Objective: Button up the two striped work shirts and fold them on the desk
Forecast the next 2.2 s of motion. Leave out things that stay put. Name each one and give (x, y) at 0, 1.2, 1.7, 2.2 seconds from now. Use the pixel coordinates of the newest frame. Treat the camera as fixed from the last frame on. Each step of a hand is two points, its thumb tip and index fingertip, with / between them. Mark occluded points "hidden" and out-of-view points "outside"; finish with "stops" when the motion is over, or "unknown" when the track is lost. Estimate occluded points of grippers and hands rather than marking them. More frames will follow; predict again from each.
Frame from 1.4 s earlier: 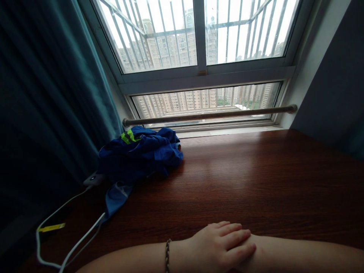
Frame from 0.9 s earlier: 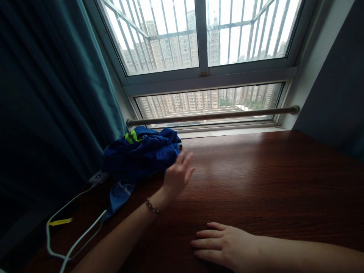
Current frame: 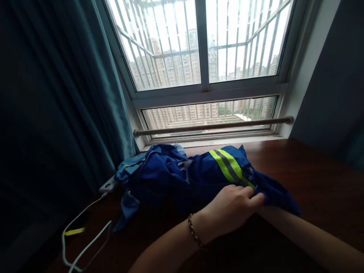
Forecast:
dark blue work shirt with neon stripes: (208, 180) (242, 178) (242, 185) (232, 182)
left hand: (252, 205)/(262, 202) (136, 151)/(145, 150) (165, 159)/(162, 157) (155, 154)/(154, 150)

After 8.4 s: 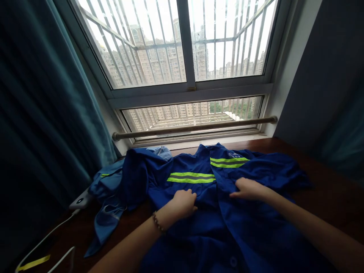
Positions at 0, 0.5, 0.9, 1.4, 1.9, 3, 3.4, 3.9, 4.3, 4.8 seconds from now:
dark blue work shirt with neon stripes: (216, 209) (211, 202) (215, 204) stops
left hand: (198, 205)/(197, 195) (213, 164)/(208, 159) (211, 162)/(209, 163) (205, 150)/(203, 152) (203, 146)/(200, 149) (202, 152)/(199, 152) (214, 169)/(211, 169) (218, 183)/(216, 183) (206, 162)/(202, 163) (193, 153)/(191, 154)
right hand: (228, 192)/(232, 185) (219, 161)/(220, 158) (224, 154)/(226, 155) (223, 151)/(224, 148) (204, 158)/(208, 155) (206, 161)/(209, 160) (210, 164)/(213, 162) (216, 152)/(215, 155) (223, 156)/(228, 158) (222, 159)/(221, 159)

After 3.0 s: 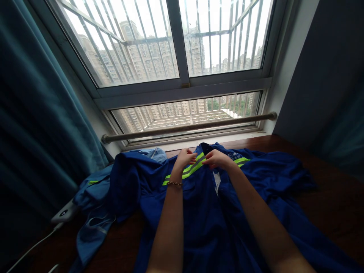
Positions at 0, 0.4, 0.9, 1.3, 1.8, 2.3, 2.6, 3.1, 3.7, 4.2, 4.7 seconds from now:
left hand: (198, 154)/(195, 154) (211, 173)/(209, 173) (216, 189)/(214, 187) (203, 165)/(199, 166) (188, 156)/(186, 157) (208, 168)/(208, 168) (204, 165)/(205, 168) (208, 163)/(207, 165) (209, 163)/(206, 161) (208, 162)/(207, 159) (210, 159)/(208, 158)
right hand: (202, 164)/(206, 163) (207, 167)/(210, 165) (214, 153)/(213, 156) (221, 157)/(227, 159) (220, 161)/(220, 161) (206, 165)/(204, 167) (204, 167)/(203, 168) (208, 167)/(208, 166) (214, 161)/(209, 159) (210, 159)/(208, 157) (212, 157)/(210, 155)

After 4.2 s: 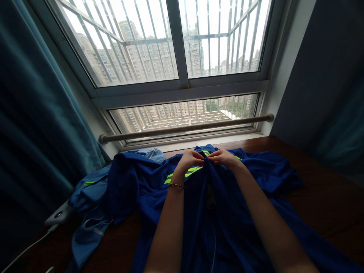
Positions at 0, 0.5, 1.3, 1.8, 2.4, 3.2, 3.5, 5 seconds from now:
dark blue work shirt with neon stripes: (210, 209) (211, 208) (210, 208) (210, 208) (210, 217) (214, 214) (212, 213) (216, 214)
left hand: (206, 163)/(206, 160) (208, 160)/(206, 159) (205, 157)/(202, 157) (204, 161)/(202, 159) (186, 180)/(184, 176) (195, 169)/(196, 169) (205, 190)/(205, 190) (212, 181)/(210, 177)
right hand: (208, 160)/(206, 158) (210, 158)/(208, 156) (206, 159)/(208, 154) (207, 157)/(212, 156) (219, 169)/(219, 164) (213, 184)/(212, 181) (217, 196)/(215, 188) (216, 176)/(215, 178)

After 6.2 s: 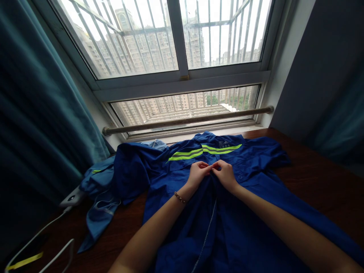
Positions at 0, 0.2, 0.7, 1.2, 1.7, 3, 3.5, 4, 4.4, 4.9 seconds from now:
left hand: (214, 166)/(211, 167) (211, 165)/(208, 168) (210, 166)/(207, 168) (209, 165)/(206, 166) (209, 170)/(205, 166) (205, 167)/(207, 165) (209, 192)/(205, 174) (211, 178)/(210, 175) (209, 171)/(206, 170) (215, 171)/(213, 170)
right hand: (213, 168)/(212, 168) (212, 168)/(210, 168) (211, 168)/(210, 168) (212, 166)/(211, 166) (212, 168)/(212, 166) (215, 165)/(214, 165) (219, 181)/(223, 173) (221, 172)/(218, 171) (215, 168)/(217, 168) (216, 165)/(217, 167)

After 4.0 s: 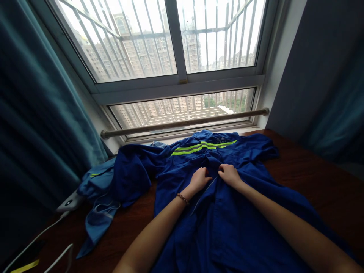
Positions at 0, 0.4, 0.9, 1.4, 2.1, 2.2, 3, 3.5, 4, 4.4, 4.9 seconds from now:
left hand: (211, 179)/(210, 176) (209, 171)/(206, 171) (214, 171)/(213, 171) (212, 168)/(210, 168) (210, 166)/(209, 166) (211, 167)/(210, 167) (213, 169)/(211, 169) (212, 165)/(213, 168) (211, 166)/(210, 168) (211, 166)/(206, 166) (209, 166)/(204, 166)
right hand: (220, 172)/(218, 171) (215, 168)/(216, 168) (215, 166)/(217, 167) (215, 161)/(220, 168) (215, 164)/(220, 162) (215, 163)/(219, 161) (215, 165)/(214, 161) (214, 168)/(211, 164) (214, 170)/(208, 163) (212, 169)/(211, 164) (214, 167)/(215, 164)

